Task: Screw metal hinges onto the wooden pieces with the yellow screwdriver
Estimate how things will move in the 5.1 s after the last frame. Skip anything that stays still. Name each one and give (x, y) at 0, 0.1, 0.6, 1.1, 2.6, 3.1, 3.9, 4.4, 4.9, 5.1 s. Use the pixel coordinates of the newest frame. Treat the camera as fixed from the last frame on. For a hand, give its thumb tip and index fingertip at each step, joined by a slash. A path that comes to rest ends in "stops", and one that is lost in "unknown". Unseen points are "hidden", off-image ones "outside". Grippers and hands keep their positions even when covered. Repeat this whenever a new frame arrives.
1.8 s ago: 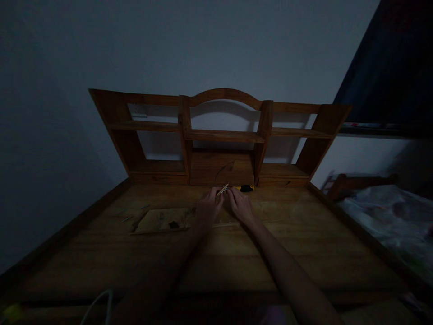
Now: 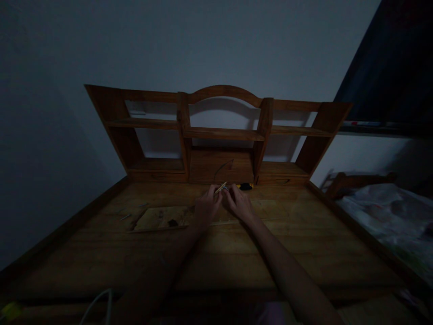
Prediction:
small wooden block: (221, 188) (221, 188) (220, 188) (220, 188) (220, 188) (220, 189) (210, 187) (218, 193) stops
left hand: (220, 193)/(219, 189) (220, 194)/(219, 189) (220, 194)/(219, 189) (221, 194)/(219, 189) (221, 194)/(219, 190) (220, 193)/(218, 189) (205, 186)/(203, 181) (217, 187)/(215, 183) stops

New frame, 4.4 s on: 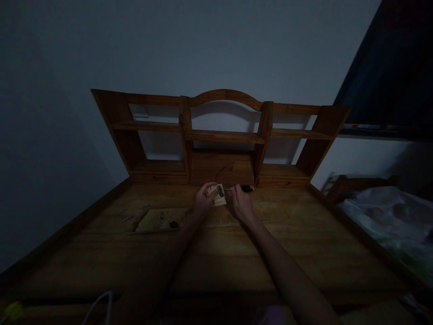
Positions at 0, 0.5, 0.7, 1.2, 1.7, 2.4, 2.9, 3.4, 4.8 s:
small wooden block: (219, 195) (220, 196) (220, 196) (219, 195) (223, 199) (224, 200) (225, 201) (225, 201) (221, 199)
left hand: (218, 189)/(216, 185) (220, 190)/(220, 187) (219, 190)/(219, 184) (217, 188)/(214, 181) (223, 193)/(226, 188) (224, 193)/(228, 188) (227, 198)/(227, 190) (226, 198)/(228, 190) (222, 192)/(221, 191)
right hand: (231, 190)/(231, 192) (227, 194)/(228, 195) (230, 193)/(230, 194) (228, 194)/(230, 197) (228, 189)/(235, 194) (229, 190)/(236, 194) (228, 191)/(235, 195) (229, 190)/(235, 194) (225, 197)/(227, 196)

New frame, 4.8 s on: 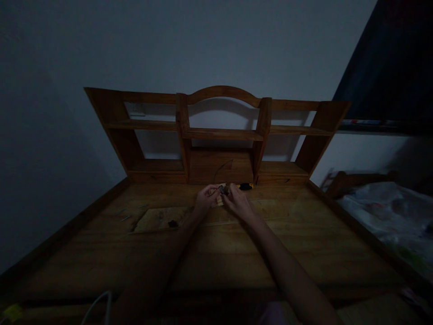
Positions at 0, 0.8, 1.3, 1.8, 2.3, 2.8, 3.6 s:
small wooden block: (220, 198) (220, 198) (221, 199) (219, 199) (220, 199) (199, 183) (103, 221)
small metal hinge: (224, 190) (225, 190) (225, 190) (223, 190) (222, 189) (197, 180) hidden
left hand: (221, 190)/(220, 189) (221, 190)/(220, 190) (223, 191)/(223, 189) (220, 190)/(219, 190) (218, 188)/(219, 189) (190, 175)/(190, 178) (111, 222)/(115, 205)
right hand: (224, 195)/(226, 194) (228, 192)/(229, 194) (228, 191)/(230, 192) (226, 192)/(227, 193) (225, 193)/(226, 192) (226, 191)/(228, 195) (136, 211)/(144, 212)

